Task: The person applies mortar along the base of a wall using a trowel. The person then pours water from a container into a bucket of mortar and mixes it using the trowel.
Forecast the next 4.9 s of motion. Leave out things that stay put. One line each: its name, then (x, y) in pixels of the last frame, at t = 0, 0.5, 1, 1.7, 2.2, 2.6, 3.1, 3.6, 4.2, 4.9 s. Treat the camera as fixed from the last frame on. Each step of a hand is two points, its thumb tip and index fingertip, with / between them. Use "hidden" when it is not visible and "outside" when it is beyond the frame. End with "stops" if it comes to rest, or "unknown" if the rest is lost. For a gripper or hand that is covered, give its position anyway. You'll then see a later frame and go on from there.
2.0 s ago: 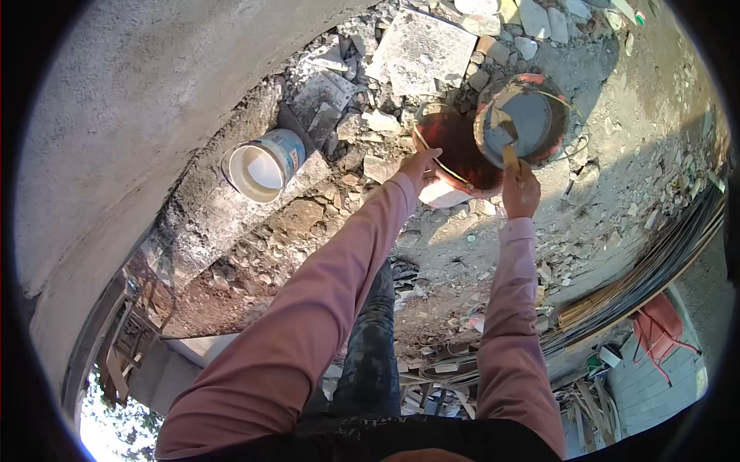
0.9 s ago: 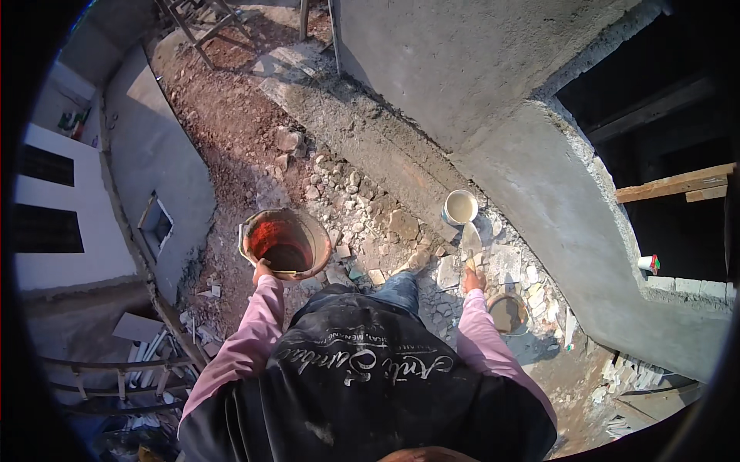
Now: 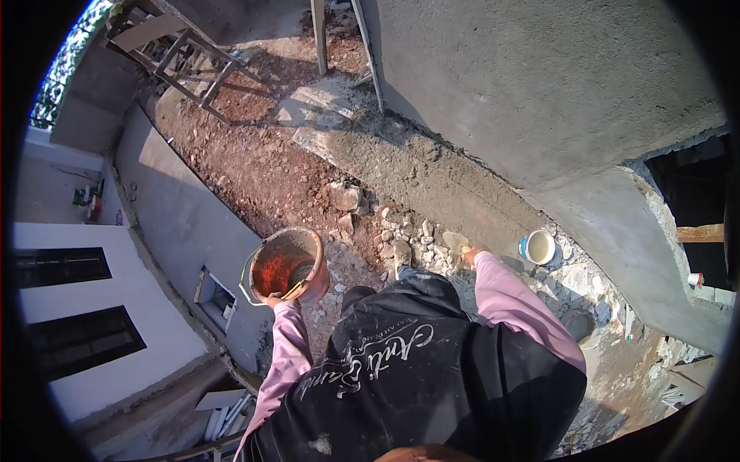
orange mortar-stained bucket: (288, 267) (282, 176) (300, 168) (295, 131) (302, 136) (306, 131) (309, 133) (311, 128) (336, 127) (308, 128)
trowel with wooden handle: (459, 245) (412, 189) (383, 185) (354, 128) (354, 129) (353, 141) (349, 155) (335, 166) (350, 172) (340, 148)
left hand: (276, 286)/(271, 284) (263, 187)/(266, 187) (282, 176)/(284, 177) (279, 142)/(274, 138) (281, 145)/(281, 142) (285, 140)/(282, 137) (285, 140)/(283, 136) (288, 133)/(291, 131) (317, 127)/(314, 121) (287, 131)/(288, 130)
right hand: (463, 254)/(473, 249) (412, 205)/(424, 205) (380, 198)/(389, 200) (354, 139)/(359, 132) (357, 140)/(360, 133) (351, 154)/(355, 150) (344, 167)/(351, 164) (332, 176)/(340, 174) (348, 182)/(355, 183) (335, 160)/(344, 158)

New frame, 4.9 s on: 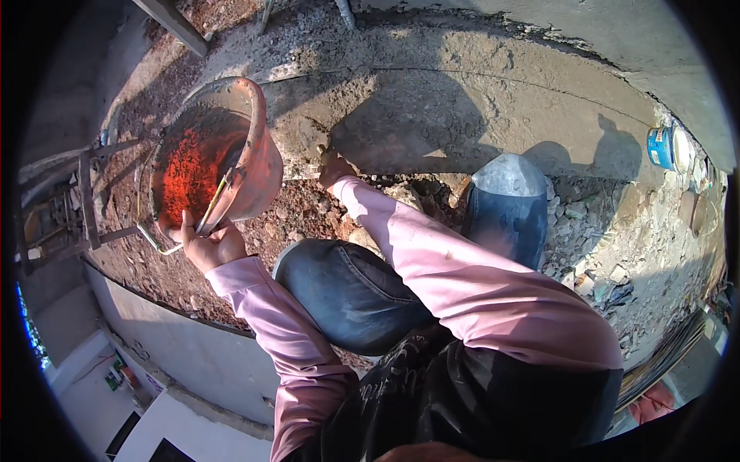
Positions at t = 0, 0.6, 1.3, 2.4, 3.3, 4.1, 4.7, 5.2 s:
orange mortar-stained bucket: (219, 159) (235, 125) (238, 126) (236, 135) (313, 123) (359, 127) (360, 130) (391, 132)
trowel with wooden handle: (317, 139) (320, 123) (381, 116) (374, 99) (401, 167) (463, 159) (488, 176) (557, 147)
left hand: (180, 210)/(183, 203) (194, 175)/(196, 166) (195, 176)/(199, 169) (192, 184)/(197, 176) (267, 110)/(263, 107) (312, 104)/(313, 99) (325, 103)/(324, 100) (378, 76)/(371, 86)
right hand: (323, 167)/(336, 151) (320, 143)/(329, 135) (374, 143)/(374, 144) (371, 119)/(370, 122) (422, 186)/(424, 165) (480, 177)/(484, 169) (505, 185)/(501, 185) (548, 170)/(558, 163)

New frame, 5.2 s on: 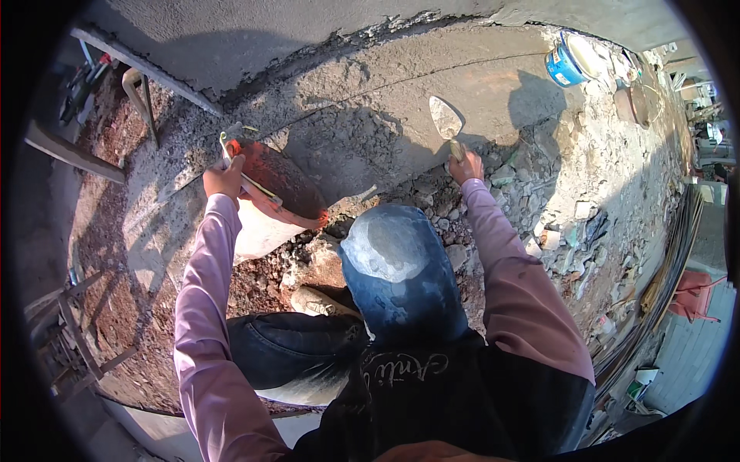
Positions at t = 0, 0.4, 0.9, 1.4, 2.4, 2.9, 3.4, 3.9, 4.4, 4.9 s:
orange mortar-stained bucket: (274, 199) (272, 197) (273, 200) (273, 196) (271, 192) (270, 192) (269, 194) (272, 198) (264, 196) (207, 211)
trowel with wooden handle: (449, 127) (376, 147) (372, 133) (347, 176) (404, 115) (371, 127) (357, 121) (385, 129) (328, 145) (348, 199)
left hand: (241, 155)/(241, 166) (234, 150)/(233, 163) (236, 162)/(237, 173) (236, 154)/(238, 167) (233, 151)/(234, 163) (234, 151)/(235, 166) (232, 146)/(232, 158) (238, 150)/(234, 162) (226, 172)/(225, 177) (166, 242)/(171, 239)
right hand: (449, 155)/(458, 143) (384, 162)/(389, 147) (390, 168)/(396, 148) (356, 195)/(359, 176) (414, 140)/(419, 126) (391, 149)/(394, 131) (369, 132)/(367, 116) (395, 155)/(399, 139) (362, 168)/(360, 145) (366, 197)/(364, 183)

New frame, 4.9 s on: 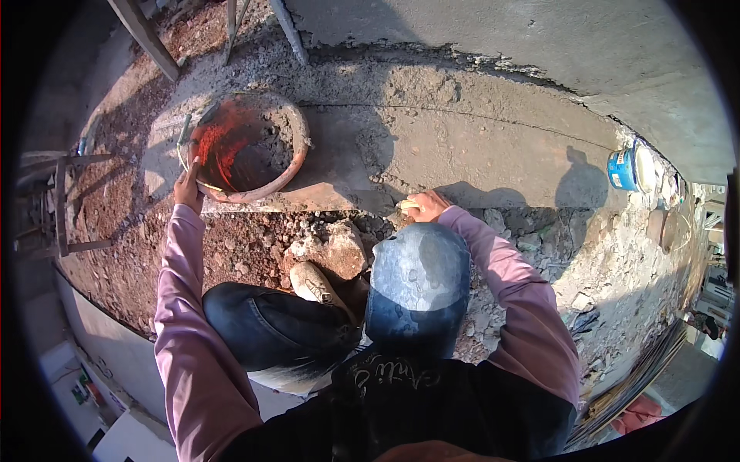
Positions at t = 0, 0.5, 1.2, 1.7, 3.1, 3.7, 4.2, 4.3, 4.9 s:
orange mortar-stained bucket: (250, 148) (243, 159) (276, 144) (275, 166) (284, 164) (293, 157) (318, 141) (324, 138) (314, 142)
trowel with wooden handle: (391, 201) (372, 150) (384, 129) (417, 192) (564, 122) (457, 82) (442, 94) (425, 96) (467, 79)
left hand: (195, 158)/(201, 158) (196, 166)/(198, 168) (232, 157)/(229, 131) (228, 178)/(227, 169) (233, 163)/(234, 152) (240, 157)/(241, 149) (270, 137)/(271, 117) (281, 131)/(282, 109) (269, 142)/(267, 117)
right hand: (409, 207)/(411, 193) (396, 163)/(403, 155) (409, 157)/(416, 143) (446, 205)/(448, 190) (563, 126)/(571, 131) (471, 89)/(476, 80) (464, 114)/(472, 100) (450, 130)/(454, 110) (486, 90)/(491, 81)

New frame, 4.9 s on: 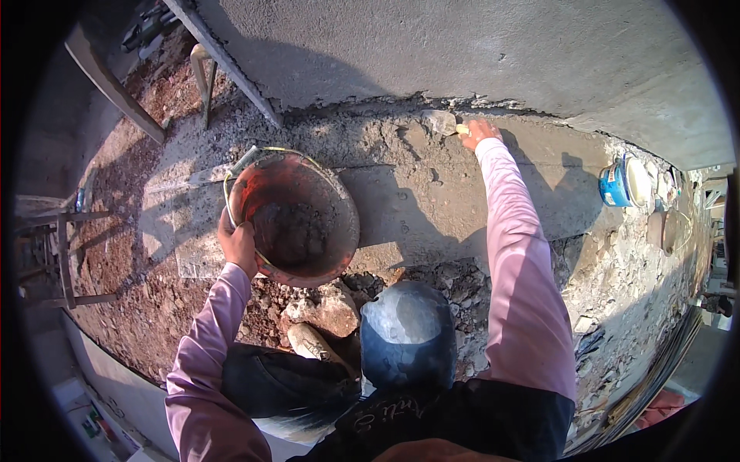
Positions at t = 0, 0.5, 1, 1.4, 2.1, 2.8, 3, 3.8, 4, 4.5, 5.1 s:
orange mortar-stained bucket: (293, 218) (291, 218) (290, 219) (284, 221) (280, 227) (279, 220) (275, 223) (278, 222) (283, 222) (270, 227) (276, 227)
trowel with wooden handle: (444, 124) (415, 157) (397, 126) (394, 148) (361, 125) (379, 179) (496, 139) (452, 135) (367, 148) (471, 190) (400, 203)
left hand: (249, 223)/(244, 197) (245, 222)/(239, 196) (245, 224)/(241, 202) (237, 232)/(232, 207) (237, 246)/(230, 221) (236, 217)/(233, 199) (230, 227)/(227, 208) (232, 226)/(230, 205) (239, 227)/(237, 204) (223, 232)/(222, 216) (233, 233)/(227, 206)
right hand: (464, 133)/(469, 121) (449, 169)/(442, 151) (415, 126)/(417, 114) (423, 158)/(415, 140) (386, 135)/(383, 120) (417, 192)/(409, 172) (505, 166)/(511, 155) (470, 152)/(474, 141) (394, 158)/(394, 143) (487, 220)/(492, 202) (409, 224)/(413, 203)

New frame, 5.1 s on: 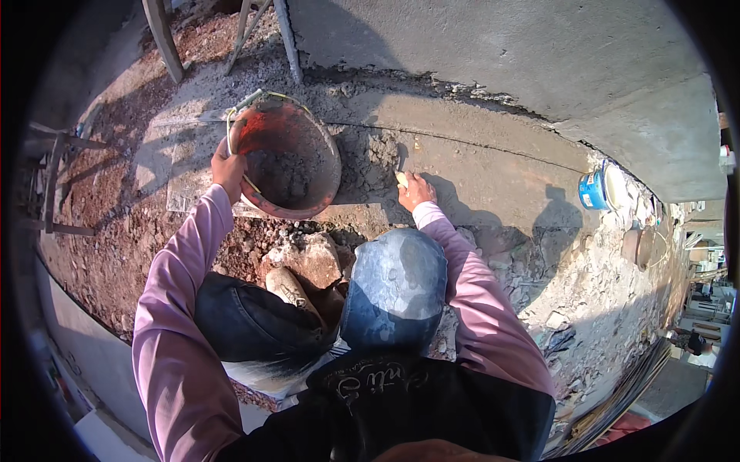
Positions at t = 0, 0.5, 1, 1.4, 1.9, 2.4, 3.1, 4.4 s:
orange mortar-stained bucket: (284, 157) (289, 159) (262, 167) (255, 177) (254, 176) (265, 164) (252, 180) (253, 176)
trowel with wooden handle: (397, 166) (369, 138) (410, 182) (374, 164) (356, 146) (337, 118) (334, 147) (303, 123)
left hand: (243, 154)/(243, 129) (253, 151)/(254, 128) (213, 170)/(216, 165) (213, 173)/(213, 175) (204, 170)/(208, 174) (208, 156)/(213, 160) (195, 186)/(202, 179) (195, 181)/(201, 177)
right hand: (402, 186)/(408, 169) (393, 161)/(399, 145) (436, 200)/(437, 183) (386, 172)/(391, 160) (375, 160)/(383, 141) (369, 152)/(370, 129) (352, 153)/(353, 143) (340, 153)/(339, 134)

